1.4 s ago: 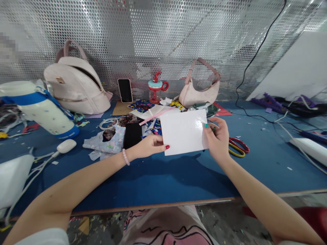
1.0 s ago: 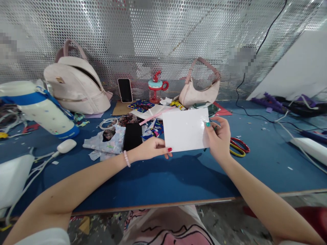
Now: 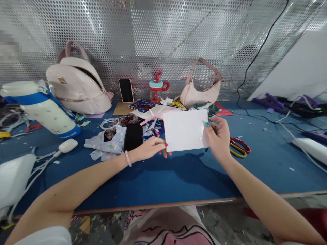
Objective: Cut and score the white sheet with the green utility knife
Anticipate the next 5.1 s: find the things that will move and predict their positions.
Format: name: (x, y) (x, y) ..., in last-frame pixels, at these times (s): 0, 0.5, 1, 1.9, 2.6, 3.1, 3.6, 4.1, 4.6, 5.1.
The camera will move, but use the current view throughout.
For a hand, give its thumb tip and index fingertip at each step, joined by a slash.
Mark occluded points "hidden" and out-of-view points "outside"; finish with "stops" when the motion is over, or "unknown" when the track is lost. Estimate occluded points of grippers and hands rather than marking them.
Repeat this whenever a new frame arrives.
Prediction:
white sheet: (186, 131) (186, 131) (186, 131) (186, 130) (185, 132) (183, 133) (180, 155) (180, 161) (181, 163) (181, 168)
green utility knife: hidden hidden hidden (214, 133) (213, 131) (211, 129) (193, 141) (191, 144) (197, 153) (224, 166)
left hand: (167, 145)/(170, 156) (167, 144)/(170, 156) (166, 146)/(167, 156) (169, 144)/(169, 153) (172, 150)/(171, 154) (176, 152)/(173, 157) (171, 165)/(177, 152) (167, 168)/(174, 154) (163, 169)/(173, 154) (159, 168)/(174, 161)
right hand: (205, 125)/(210, 121) (205, 125)/(209, 121) (205, 126)/(210, 121) (205, 130)/(212, 123) (204, 128)/(210, 123) (202, 126)/(206, 122) (190, 142)/(187, 140) (188, 143)/(184, 144) (182, 159)/(184, 161) (205, 166)/(200, 166)

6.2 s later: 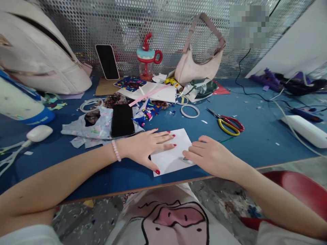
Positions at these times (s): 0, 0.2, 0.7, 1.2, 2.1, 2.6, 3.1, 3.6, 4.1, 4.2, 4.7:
green utility knife: (208, 148) (213, 150) (201, 150) (199, 152) (216, 152) (214, 157) (195, 155) (189, 151) (188, 150) (188, 149) (191, 147)
right hand: (189, 154)/(189, 158) (193, 152)/(194, 157) (182, 154)/(181, 158) (182, 156)/(180, 160) (193, 150)/(193, 156) (193, 153)/(192, 160) (179, 158)/(177, 162) (172, 154)/(172, 159) (170, 154)/(171, 159) (170, 155)/(170, 159) (174, 154)/(174, 157)

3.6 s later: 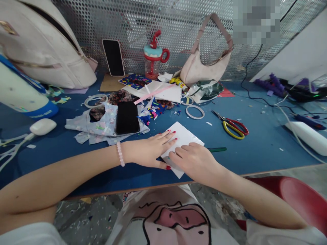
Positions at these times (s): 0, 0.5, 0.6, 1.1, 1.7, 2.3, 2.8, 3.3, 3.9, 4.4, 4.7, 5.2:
white sheet: (180, 149) (180, 149) (180, 149) (180, 149) (180, 148) (180, 149) (180, 148) (179, 148) (181, 144) (180, 143) (180, 142) (175, 152)
green utility knife: (196, 152) (194, 151) (194, 150) (197, 148) (210, 152) (224, 159) (228, 164) (235, 156) stops
left hand: (168, 169)/(176, 142) (169, 170)/(176, 143) (169, 170)/(177, 143) (167, 169)/(175, 144) (168, 169)/(176, 142) (168, 168)/(176, 142) (168, 168)/(177, 142) (169, 154)/(179, 141) (171, 161)/(183, 145) (172, 147)/(180, 131) (170, 147)/(178, 135) (163, 147)/(177, 149)
right hand: (178, 155)/(177, 160) (176, 154)/(176, 159) (175, 155)/(176, 159) (180, 154)/(179, 158) (193, 157)/(191, 160) (205, 161)/(199, 163) (207, 161)/(206, 168) (220, 148)/(215, 147) (219, 150)/(215, 149) (220, 150)/(215, 148) (219, 150)/(215, 148) (218, 153)/(214, 154)

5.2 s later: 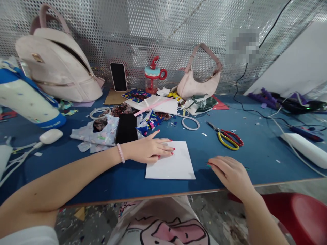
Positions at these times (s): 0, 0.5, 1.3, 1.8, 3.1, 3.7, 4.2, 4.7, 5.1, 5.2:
green utility knife: (226, 166) (189, 157) (178, 150) (183, 141) (184, 140) stops
left hand: (159, 156)/(173, 158) (166, 163)/(176, 156) (165, 166)/(173, 159) (160, 152)/(172, 150) (163, 156)/(163, 159) (162, 154)/(164, 157) (164, 156)/(164, 160) (163, 154)/(165, 156) (163, 156)/(164, 159) (164, 155)/(164, 159)
right hand: (210, 163)/(207, 164) (177, 166)/(181, 170) (168, 160)/(171, 165) (174, 149)/(173, 150) (175, 147)/(174, 149) stops

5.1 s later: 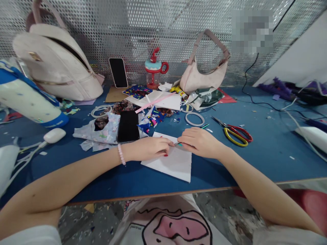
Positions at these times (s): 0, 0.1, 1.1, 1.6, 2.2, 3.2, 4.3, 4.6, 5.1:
white sheet: (169, 158) (169, 158) (169, 158) (169, 158) (168, 158) (168, 158) (172, 163) stops
left hand: (166, 155)/(167, 157) (167, 154)/(167, 157) (168, 154)/(167, 156) (169, 153)/(168, 155) (163, 133)/(164, 135) (159, 130)/(167, 121) (157, 135)/(169, 131) (162, 139)/(173, 136) (164, 144)/(172, 144)
right hand: (180, 144)/(179, 145) (180, 144)/(179, 145) (181, 144)/(179, 144) (180, 144)/(179, 144) (182, 142)/(180, 142) (184, 138)/(180, 138) (180, 147)/(180, 144) stops

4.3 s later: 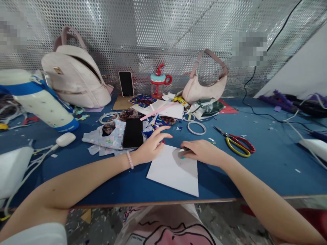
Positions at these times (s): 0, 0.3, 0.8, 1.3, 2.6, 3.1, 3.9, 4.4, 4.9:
white sheet: (175, 170) (175, 172) (175, 172) (173, 158) (187, 170) stops
green utility knife: (193, 149) (193, 150) (193, 150) (193, 141) (191, 144) (191, 143) (192, 143) (198, 149) (196, 151)
left hand: (161, 142)/(173, 139) (165, 146)/(176, 144) (167, 151)/(175, 152) (164, 146)/(169, 143) (169, 165)/(177, 162) (170, 164)/(177, 162) (169, 165)/(177, 150) (169, 165)/(176, 146) (169, 165)/(176, 147)
right hand: (183, 155)/(182, 152) (183, 155)/(182, 152) (184, 155)/(183, 153) (190, 142)/(183, 139) (188, 143)/(181, 141) (188, 143)/(181, 141) (189, 141)/(182, 140) (184, 150)/(183, 153) (180, 151)/(180, 151)

